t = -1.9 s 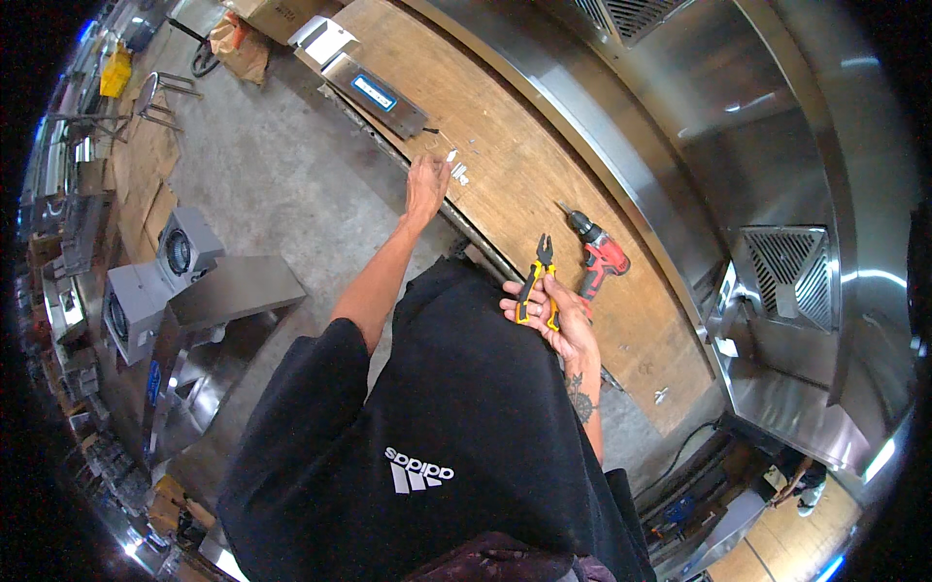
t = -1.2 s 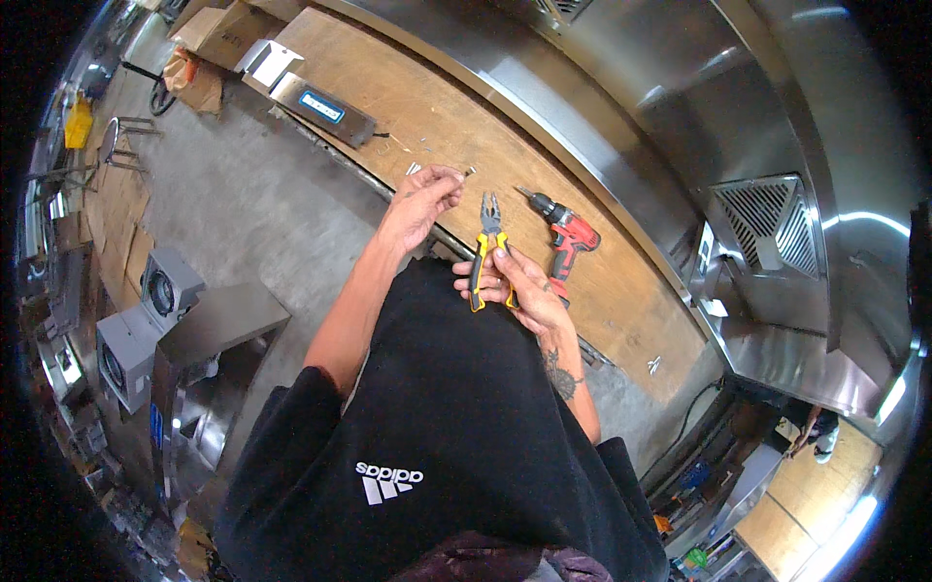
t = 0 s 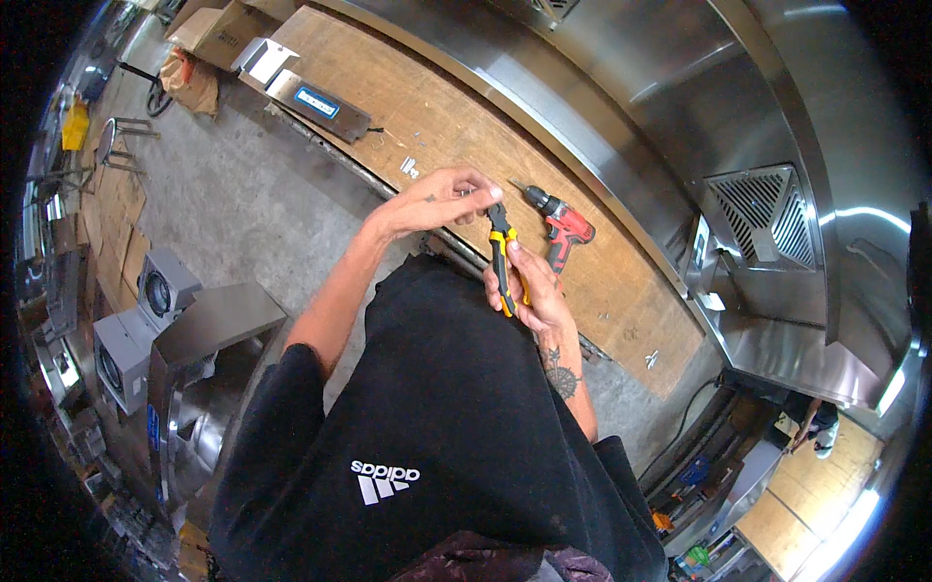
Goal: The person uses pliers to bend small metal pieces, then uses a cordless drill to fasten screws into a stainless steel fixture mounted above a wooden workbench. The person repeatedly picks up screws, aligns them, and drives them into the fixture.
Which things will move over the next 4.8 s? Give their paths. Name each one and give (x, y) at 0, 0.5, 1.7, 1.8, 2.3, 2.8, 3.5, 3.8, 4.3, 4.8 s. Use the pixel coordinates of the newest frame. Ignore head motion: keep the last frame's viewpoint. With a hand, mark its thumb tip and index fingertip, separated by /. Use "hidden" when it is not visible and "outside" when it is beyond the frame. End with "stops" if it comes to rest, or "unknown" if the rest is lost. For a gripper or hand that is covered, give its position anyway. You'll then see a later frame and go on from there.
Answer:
small metal strip: (491, 196) (480, 202) (480, 174) (483, 171) (500, 181) (485, 192) (486, 194) (467, 195) hidden hidden
left hand: (496, 196)/(494, 204) (499, 212)/(478, 214) (480, 174)/(485, 167) (481, 172)/(481, 163) (494, 186)/(491, 176) (500, 205)/(490, 214) (491, 204)/(485, 206) (463, 193)/(466, 191) (382, 172)/(379, 170) (383, 157)/(381, 158)
right hand: (518, 243)/(497, 254) (494, 258)/(492, 267) (512, 251)/(481, 251) (514, 248)/(482, 250) (526, 239)/(494, 246) (522, 246)/(497, 257) (509, 244)/(489, 255) (506, 241)/(472, 243) (506, 256)/(482, 261) (505, 255)/(481, 259)

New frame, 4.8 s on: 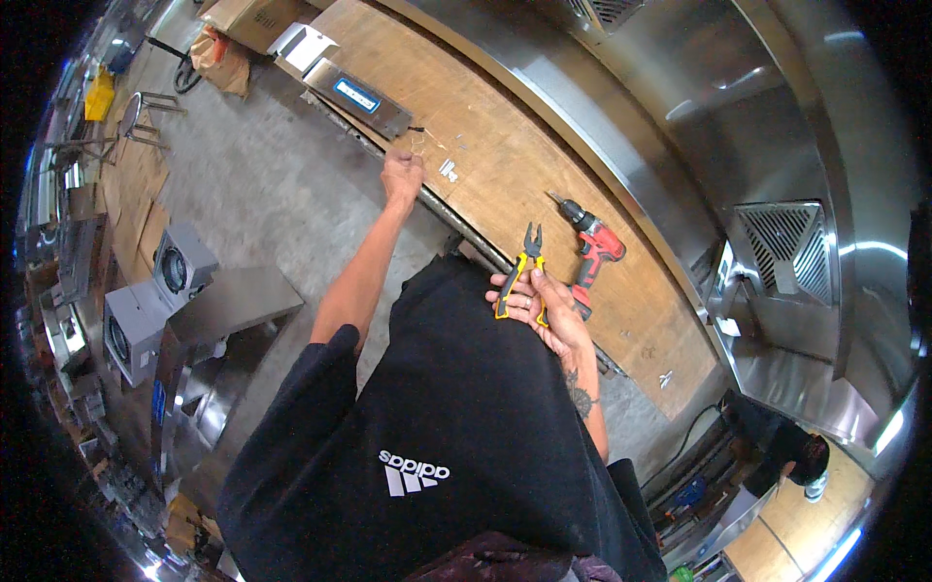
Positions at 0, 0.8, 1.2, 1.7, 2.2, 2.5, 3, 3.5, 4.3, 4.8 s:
yellow and black pliers: (529, 262) (538, 265) (539, 263) (563, 276) (645, 374) (671, 390) (672, 386) (674, 387) (680, 393) (680, 393)
red cordless drill: (597, 243) (597, 243) (597, 243) (597, 243) (597, 243) (597, 243) (597, 243) (597, 243) (583, 240) (682, 421)
left hand: (420, 156)/(418, 156) (448, 144)/(448, 137) (428, 151)/(427, 146) (420, 147)/(420, 136) (512, 221)/(512, 210) (586, 314)/(589, 308) (613, 326)/(617, 322) (623, 339)/(625, 326) (578, 286)/(555, 267) (657, 388)/(662, 378)
right hand: (540, 268)/(515, 270) (548, 272)/(523, 275) (549, 269)/(521, 271) (573, 278)/(549, 279) (646, 373)/(633, 376) (664, 387)/(668, 396) (661, 388)/(667, 396) (666, 391)/(673, 396) (607, 354)/(608, 344) (677, 408)/(680, 394)

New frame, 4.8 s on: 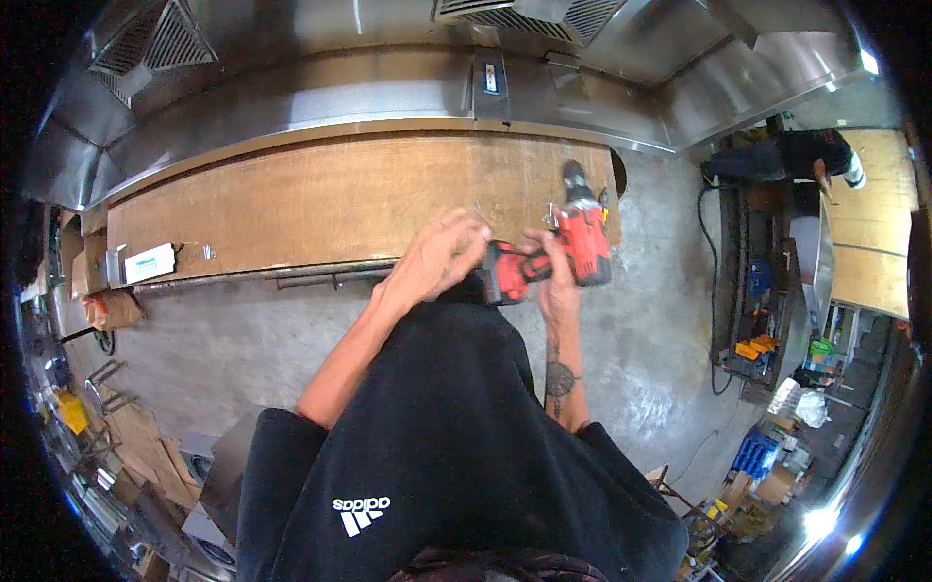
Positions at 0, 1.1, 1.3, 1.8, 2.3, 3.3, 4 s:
red cordless drill: (575, 246) (571, 235) (585, 231) (594, 231) (594, 242) (599, 239) (599, 231)
small silver screw: hidden hidden (503, 196) (521, 198) (531, 205) (533, 200) (535, 184)
left hand: (483, 244)/(484, 228) (485, 200)/(482, 195) (500, 196)/(500, 188) (520, 199)/(521, 192) (527, 202)/(531, 199) (487, 217)/(488, 210) (527, 180)/(516, 173)
right hand: (546, 239)/(548, 220) (578, 267)/(574, 236) (586, 254)/(580, 239) (592, 257)/(587, 243) (600, 264)/(590, 230) (596, 267)/(596, 249) (595, 256)/(594, 240)

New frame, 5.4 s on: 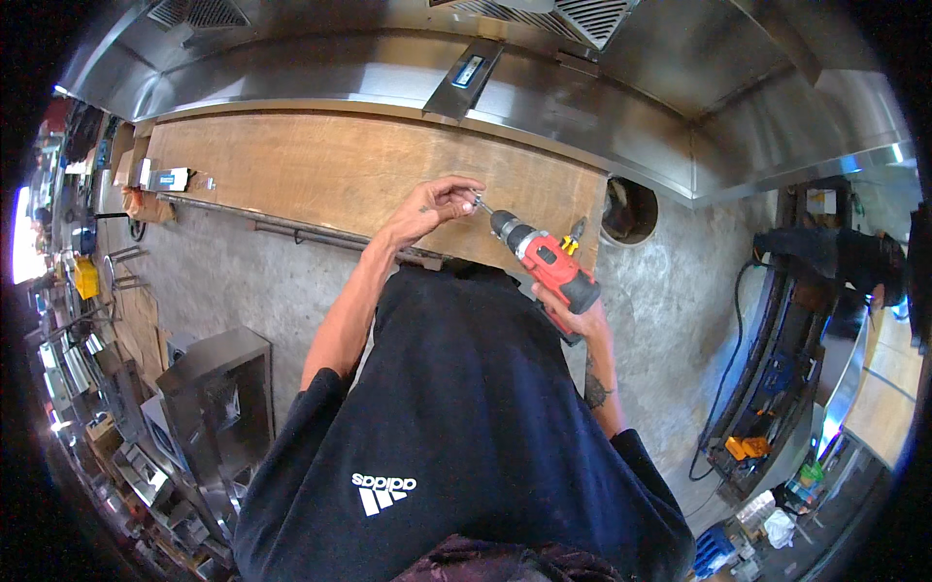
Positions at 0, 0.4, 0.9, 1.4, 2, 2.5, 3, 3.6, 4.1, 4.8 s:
red cordless drill: (550, 265) (546, 260) (520, 238) (531, 92) outside outside hidden hidden hidden hidden
small metal strip: (476, 198) (472, 196) (434, 137) outside hidden hidden hidden hidden hidden hidden
small silver screw: (481, 202) (478, 203) (443, 147) outside hidden hidden hidden hidden hidden hidden
left hand: (472, 210)/(481, 188) (466, 204)/(475, 185) (433, 136)/(434, 133) outside unknown
right hand: (532, 291)/(542, 275) (528, 291)/(539, 270) (491, 264)/(503, 245) (487, 115)/(493, 102) outside outside unknown

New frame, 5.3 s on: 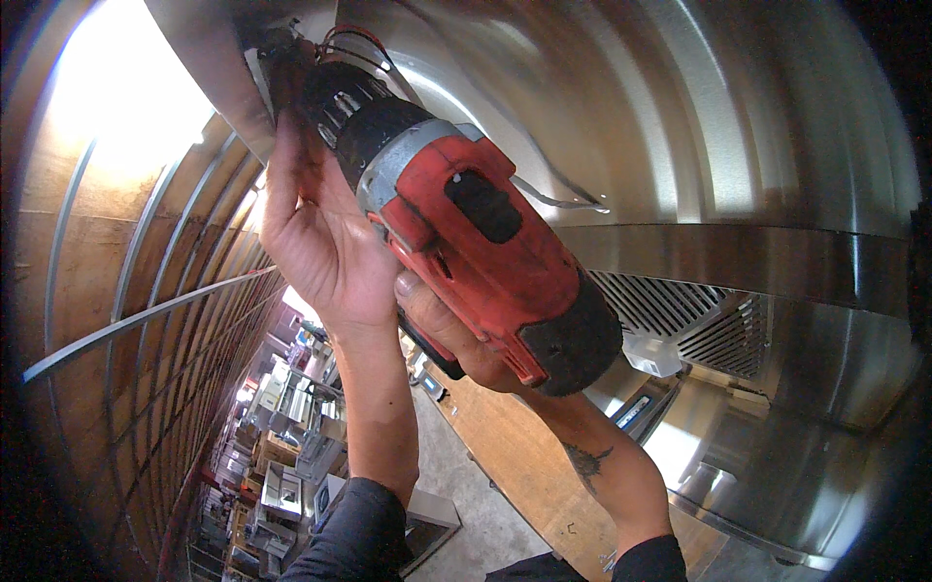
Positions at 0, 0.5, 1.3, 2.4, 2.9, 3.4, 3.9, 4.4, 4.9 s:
red cordless drill: (460, 233) (460, 232) (473, 215) (471, 226) (475, 221) (469, 226) (470, 229) (476, 226) (494, 204)
left hand: (282, 150)/(295, 95) (279, 148)/(288, 97) (268, 174)/(236, 151) (288, 75)/(243, 70) (282, 57)/(244, 61) (285, 67)/(241, 68) (284, 94)/(256, 69) (289, 97)/(263, 68) (294, 93)/(266, 63)
right hand: (405, 300)/(399, 244) (403, 298)/(396, 245) (397, 299)/(392, 291) (400, 299)/(396, 276) (408, 289)/(402, 259) (407, 292)/(395, 257) (418, 299)/(404, 264) (423, 292)/(404, 259) (431, 280)/(420, 256)

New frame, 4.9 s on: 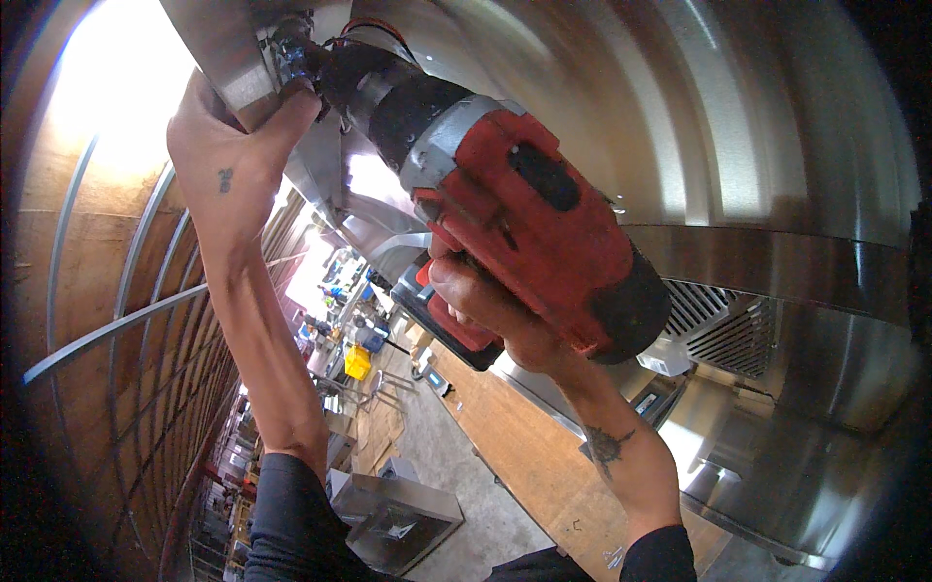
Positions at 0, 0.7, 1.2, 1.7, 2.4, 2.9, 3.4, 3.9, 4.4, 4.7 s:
red cordless drill: (513, 207) (580, 279) (636, 482) (597, 577) outside (577, 580) (566, 578) outside outside outside
left hand: (302, 89)/(272, 58) (318, 57)/(255, 38) unknown
right hand: (447, 284)/(436, 260) (482, 334)/(475, 286) (572, 487)/(576, 425) (562, 576)/(594, 554) outside outside outside outside outside outside

